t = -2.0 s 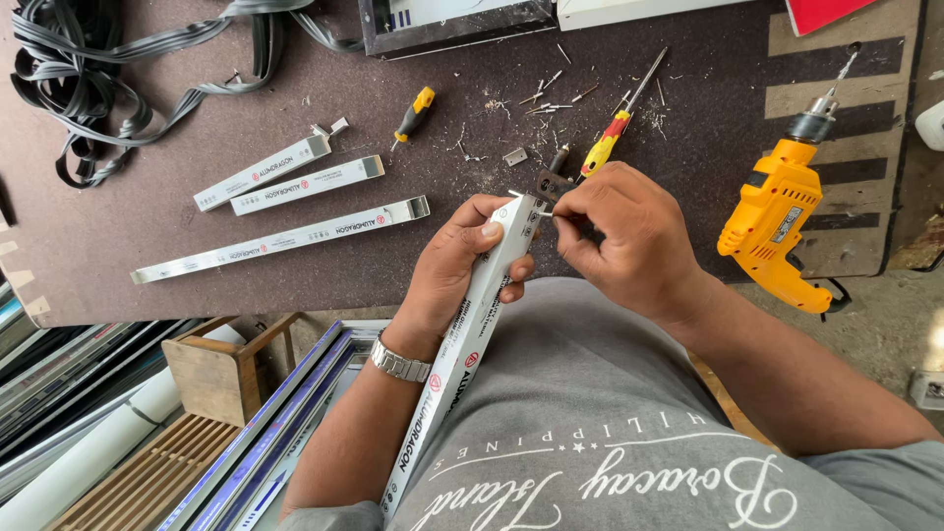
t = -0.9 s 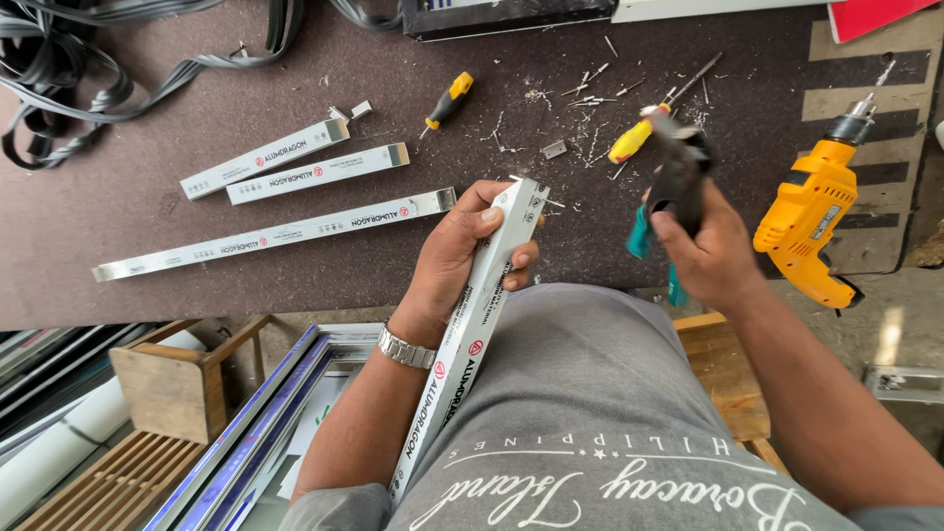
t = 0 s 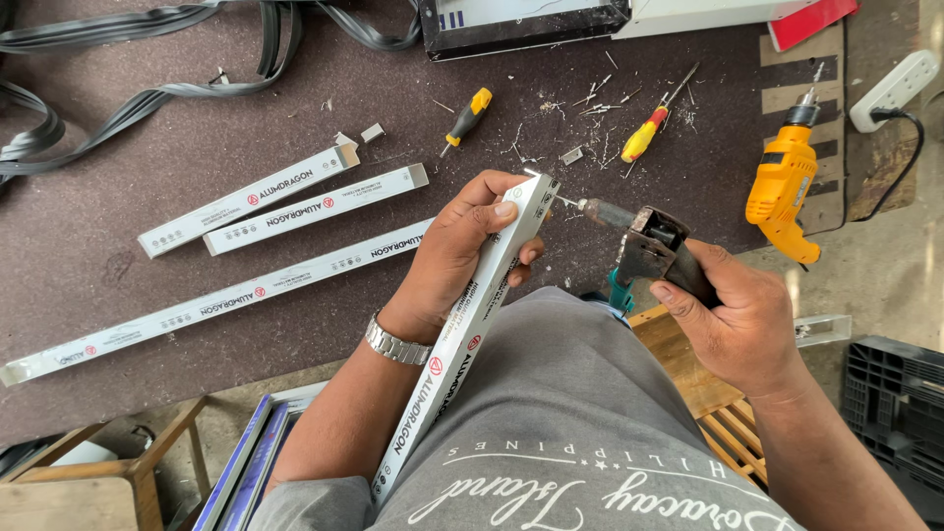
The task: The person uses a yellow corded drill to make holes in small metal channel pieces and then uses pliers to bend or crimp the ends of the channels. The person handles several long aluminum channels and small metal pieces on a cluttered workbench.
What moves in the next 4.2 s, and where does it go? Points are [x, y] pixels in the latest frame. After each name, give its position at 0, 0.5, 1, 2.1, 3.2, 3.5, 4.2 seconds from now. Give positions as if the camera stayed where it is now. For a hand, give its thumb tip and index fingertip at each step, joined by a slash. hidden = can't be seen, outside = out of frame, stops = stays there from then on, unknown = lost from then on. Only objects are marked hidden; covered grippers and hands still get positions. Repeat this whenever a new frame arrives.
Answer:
long aluminum channel: [456, 348] [445, 348] [443, 352] [445, 358] stops
rivet pliers with teal handles: [656, 260] [651, 257] [622, 258] [632, 267] [636, 264] [633, 269] [630, 273]
left hand: [514, 204]/[537, 191] [509, 205]/[535, 193] [513, 208]/[539, 195] [515, 220]/[538, 208] [521, 224]/[543, 211] stops
right hand: [654, 290]/[665, 251] [655, 291]/[664, 252] [606, 279]/[614, 253] [606, 289]/[614, 265] [600, 284]/[625, 270] [611, 288]/[629, 247] [609, 290]/[626, 227]

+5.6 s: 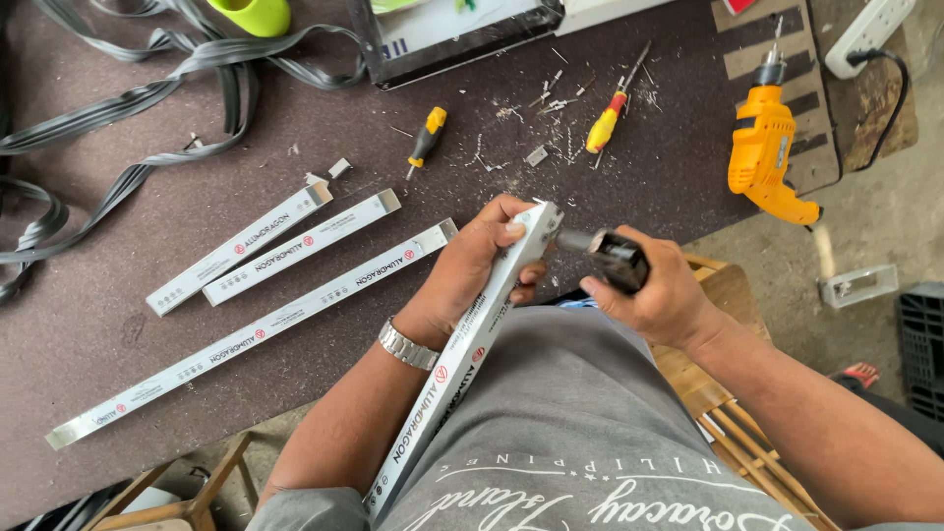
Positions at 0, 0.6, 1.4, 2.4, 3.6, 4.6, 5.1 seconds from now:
long aluminum channel: [453, 364] [380, 297] [396, 303] [389, 304] [395, 302] [391, 318] [382, 327]
rivet pliers with teal handles: [617, 263] [646, 179] [633, 187] stops
yellow corded drill: [764, 148] [764, 148] [764, 148] [764, 148] [705, 195] [615, 260] [601, 256]
left hand: [518, 228]/[536, 220] [551, 240]/[569, 219] [540, 241]/[555, 226] [539, 247]/[548, 227] [540, 246]/[551, 208] [549, 245]/[561, 212] [548, 245]/[559, 210]
right hand: [587, 290]/[606, 273] [638, 196]/[664, 152] [569, 225]/[568, 208] [566, 229]/[560, 205] [671, 239]/[691, 226] [634, 331]/[646, 270] [624, 314]/[636, 255]

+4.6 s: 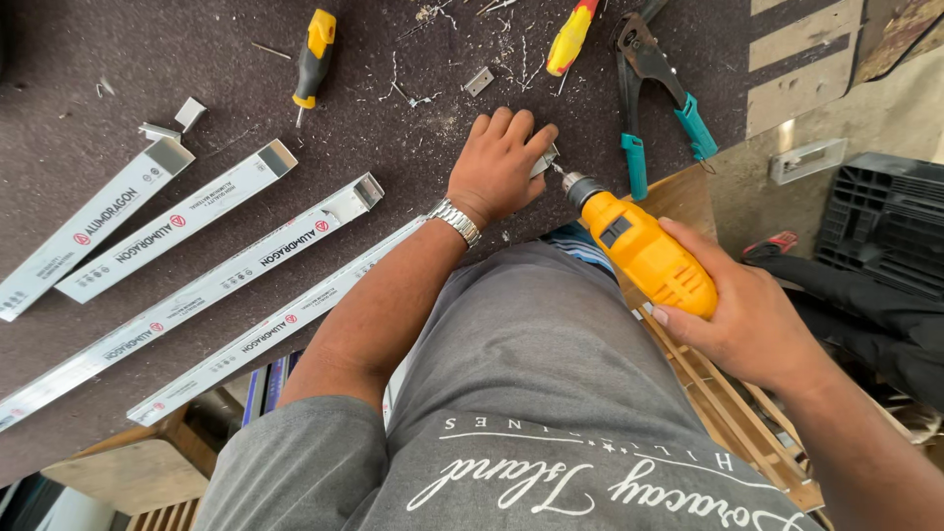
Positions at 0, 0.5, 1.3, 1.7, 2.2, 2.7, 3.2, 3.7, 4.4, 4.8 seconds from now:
rivet pliers with teal handles: [653, 89] [653, 89] [653, 89] [653, 89] [653, 89] [653, 89] [653, 89] [653, 89] [745, 101] [694, 142]
yellow corded drill: [643, 248] [627, 237] [623, 215] [617, 216] [612, 205] [677, 214] [805, 49] [814, 36] stops
left hand: [538, 176]/[554, 129] [537, 175]/[551, 128] [540, 175]/[555, 126] [539, 174]/[555, 126] [540, 174]/[555, 125] [538, 171]/[556, 122] [505, 70]/[498, 58] [502, 3]/outside [460, 84]/[460, 76] [581, 142]/[594, 116]
right hand: [656, 314]/[672, 225] [643, 294]/[661, 205] [634, 264]/[653, 180] [623, 270]/[645, 175] [622, 258]/[633, 165] [700, 269]/[708, 176] [744, 124]/[856, 43] [594, 162]/[668, 63] [750, 143]/[746, 79] [715, 172]/[695, 138]

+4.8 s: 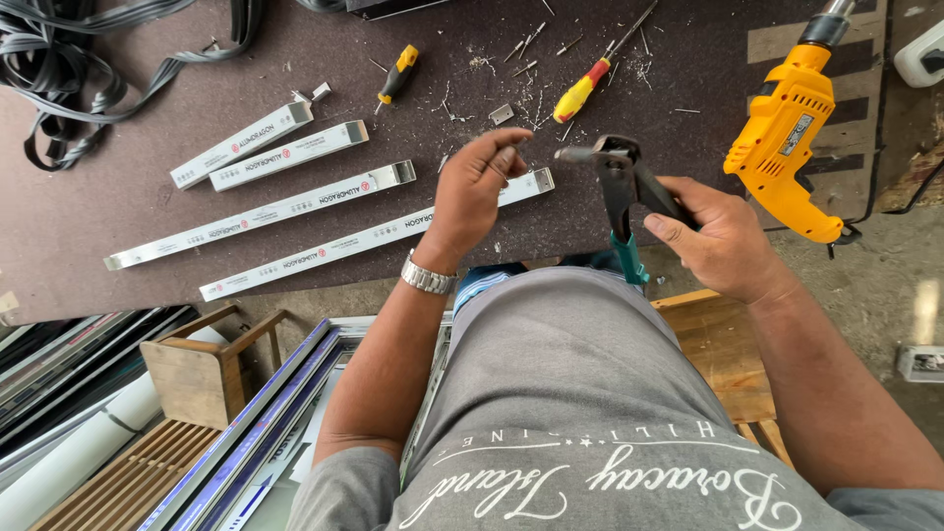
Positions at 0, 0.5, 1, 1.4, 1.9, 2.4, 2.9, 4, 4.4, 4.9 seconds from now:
long aluminum channel: [378, 236] [378, 236] [378, 236] [378, 236] [399, 225] [483, 265] [495, 262] [484, 243] [453, 239] [443, 244]
rivet pliers with teal handles: [631, 192] [620, 204] [617, 243] [620, 244] [661, 215] [686, 195] [686, 191] [681, 187] [704, 145] [668, 135]
small metal rivet: [522, 149] [541, 174] [552, 196] [560, 212] [611, 171] [634, 140] hidden hidden hidden hidden
left hand: [513, 153]/[529, 137] [533, 182]/[545, 174] [550, 222]/[568, 202] [554, 198]/[580, 188] [513, 205]/[512, 166] [547, 182]/[552, 166] [566, 191]/[572, 180] [567, 190]/[552, 184] [546, 181]/[533, 157] [525, 187]/[515, 151]
right hand: [649, 225]/[644, 195] [642, 231]/[630, 201] [625, 269]/[626, 256] [603, 265]/[595, 251] [641, 232]/[640, 226] [657, 216]/[664, 204] [664, 217]/[675, 188] [664, 206]/[676, 197] [662, 169]/[673, 146] [655, 167]/[670, 136]

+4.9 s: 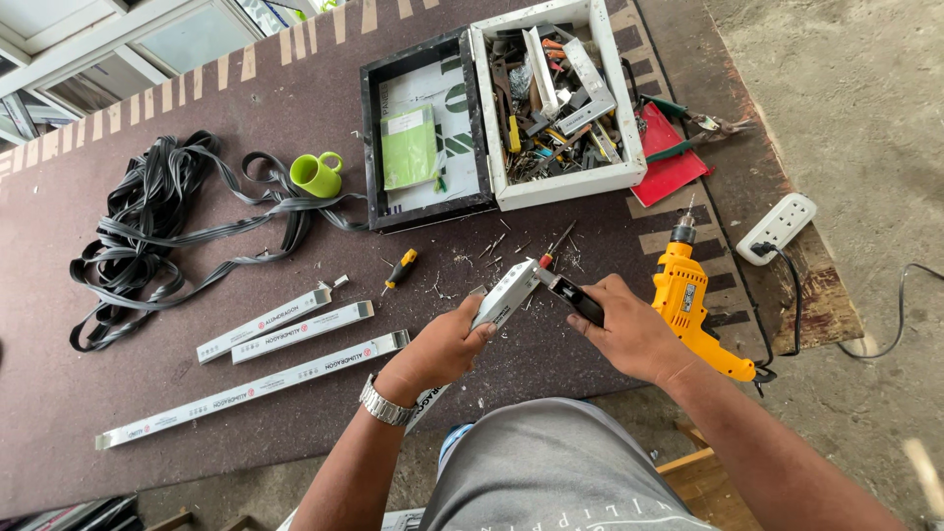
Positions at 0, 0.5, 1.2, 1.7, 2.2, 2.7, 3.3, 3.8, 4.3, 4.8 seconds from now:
long aluminum channel: [437, 386] [440, 394] [435, 411] [429, 411] [415, 422] [421, 431] [424, 423] [422, 418] [409, 424] [418, 421]
rivet pliers with teal handles: [581, 302] [599, 310] [610, 345] [595, 332] [584, 348] [592, 361] [592, 346] [583, 351] [587, 367] [597, 350]
left hand: [495, 325]/[488, 309] [505, 327]/[498, 314] [508, 355]/[503, 345] [500, 346]/[496, 326] [488, 358]/[486, 347] [495, 368]/[488, 366] [500, 357]/[495, 345] [485, 354]/[479, 340] [487, 363]/[487, 344] [498, 358]/[494, 345]
right hand: [576, 320]/[585, 305] [584, 329]/[599, 311] [578, 354]/[602, 345] [581, 342]/[602, 332] [593, 364]/[588, 325] [595, 375]/[593, 350] [581, 359]/[608, 354] [585, 365]/[587, 338] [608, 407]/[585, 342] [597, 367]/[608, 363]

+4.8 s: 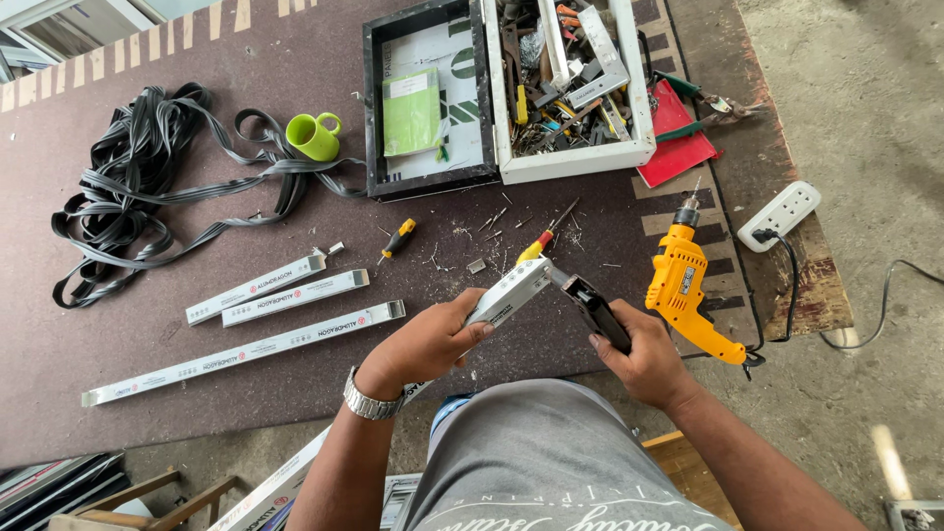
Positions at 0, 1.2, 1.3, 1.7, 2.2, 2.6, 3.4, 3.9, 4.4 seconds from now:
long aluminum channel: [410, 386] [392, 368] [392, 368] [392, 368] [385, 361] [374, 359] [372, 307] [385, 334] [378, 360]
rivet pliers with teal handles: [599, 316] [566, 302] [558, 300] [529, 275] [513, 274] stops
left hand: [494, 325]/[490, 313] [451, 317]/[439, 299] [440, 318]/[434, 308] [440, 263]/[437, 254] [446, 343]/[447, 310] [424, 344]/[430, 316] [352, 328]/[354, 306] [362, 346]/[366, 326] [369, 363]/[379, 334]
right hand: [592, 339]/[603, 335] [577, 351]/[610, 312] [576, 351]/[607, 312] [568, 340]/[595, 302] [541, 313]/[548, 308] [537, 298]/[545, 299] [493, 196]/[497, 182] [508, 251]/[509, 233] [499, 296]/[499, 279]

